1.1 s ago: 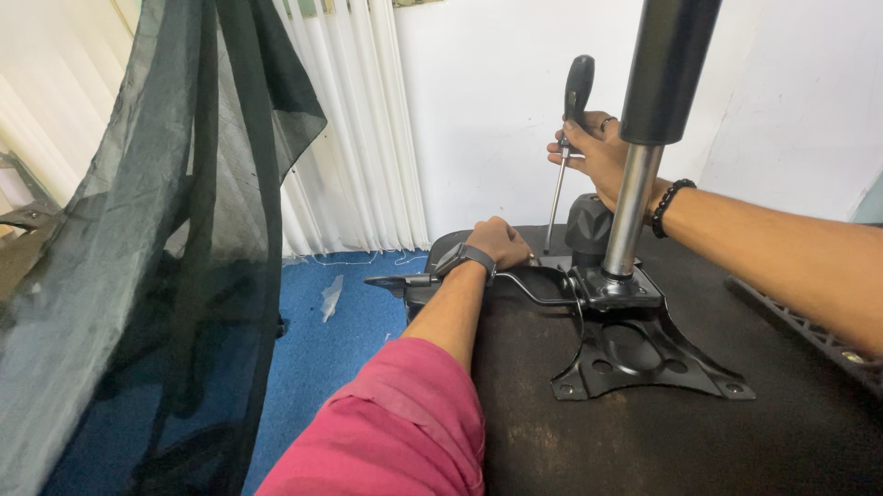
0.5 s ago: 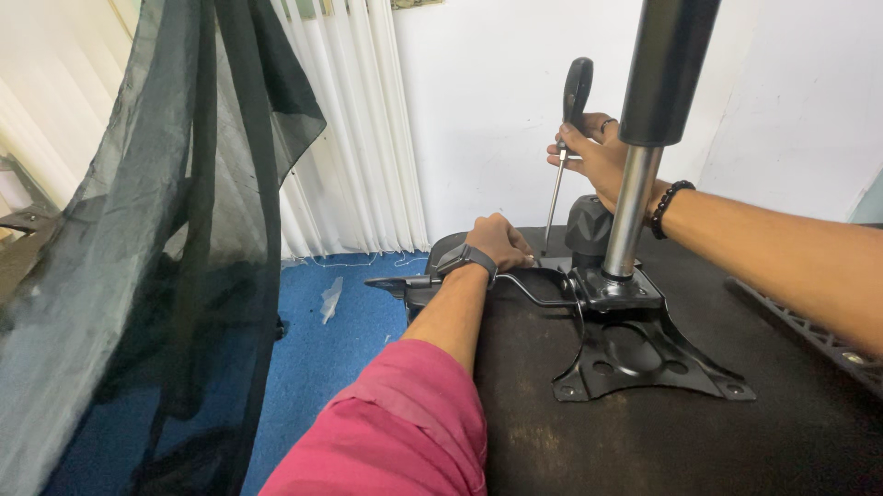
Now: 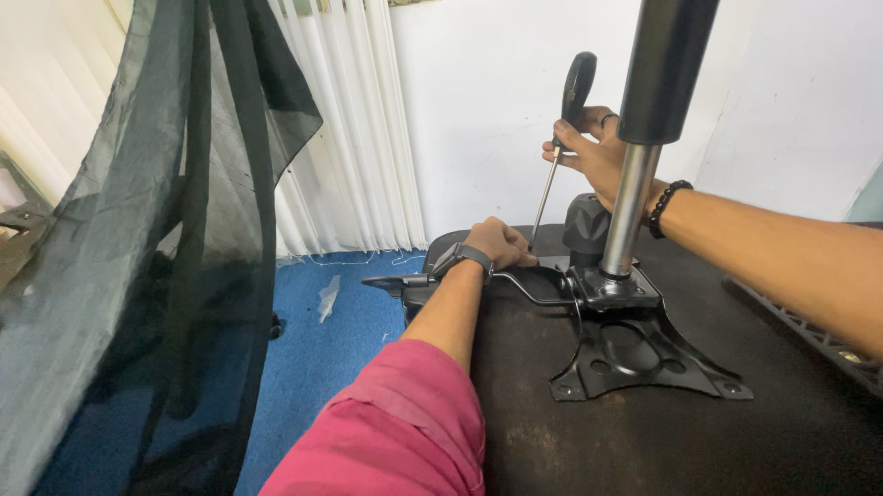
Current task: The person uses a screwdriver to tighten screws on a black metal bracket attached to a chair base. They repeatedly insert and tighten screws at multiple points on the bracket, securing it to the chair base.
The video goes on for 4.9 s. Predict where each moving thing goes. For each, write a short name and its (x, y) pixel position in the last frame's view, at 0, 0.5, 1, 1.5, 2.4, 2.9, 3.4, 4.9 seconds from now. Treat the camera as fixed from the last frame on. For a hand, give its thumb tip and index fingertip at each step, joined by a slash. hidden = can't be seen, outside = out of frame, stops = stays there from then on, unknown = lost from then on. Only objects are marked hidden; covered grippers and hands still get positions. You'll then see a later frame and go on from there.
black-handled screwdriver: (559, 147) (563, 146) (588, 133) (686, 213) (703, 289) (703, 292) (701, 288) (732, 291)
small metal screw: (526, 258) (523, 258) (519, 258) hidden hidden hidden hidden (619, 242)
left hand: (536, 264)/(522, 254) (541, 245)/(523, 245) (515, 243)/(509, 242) (518, 254)/(506, 245) (505, 252)/(496, 236) (510, 265)/(486, 242) (515, 265)/(490, 255) (646, 241)/(637, 246)
right hand: (562, 124)/(574, 116) (565, 125)/(577, 117) (584, 109)/(586, 107) (633, 148)/(645, 150) (647, 241)/(661, 264) (645, 248)/(660, 272) (643, 248)/(657, 273) (669, 237)/(685, 258)

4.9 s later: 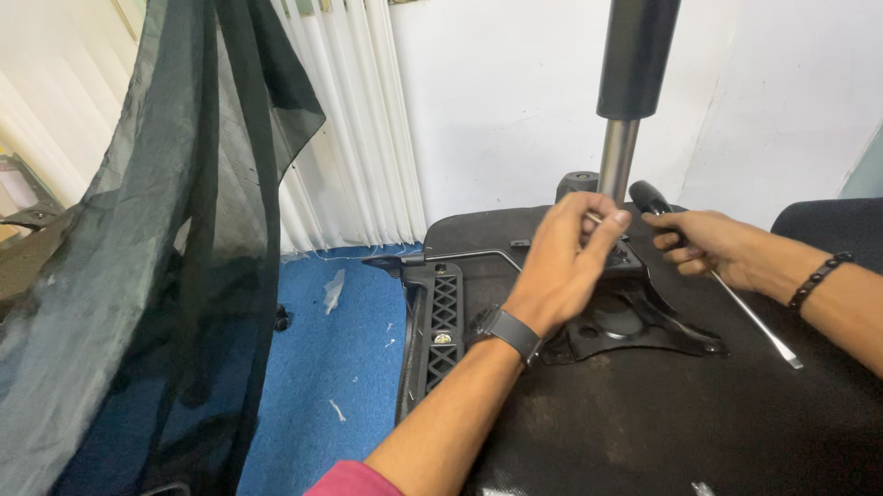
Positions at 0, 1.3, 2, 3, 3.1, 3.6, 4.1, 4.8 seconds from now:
black-handled screwdriver: (708, 266) (786, 294) (784, 305) (792, 308) (797, 308) (816, 296) outside outside
small metal screw: (596, 218) (663, 262) (675, 268) (686, 262) (688, 268) (714, 264) hidden hidden
left hand: (619, 215)/(613, 222) (674, 284)/(660, 247) (691, 292)/(690, 257) (689, 284)/(691, 255) (693, 288)/(694, 258) (722, 287)/(721, 260) (768, 356)/(765, 303) (747, 353)/(752, 336)
right hand: (649, 218)/(664, 236) (697, 256)/(718, 249) (701, 263)/(691, 266) (698, 269)/(700, 266) (700, 269)/(707, 266) (728, 256)/(727, 258) outside outside

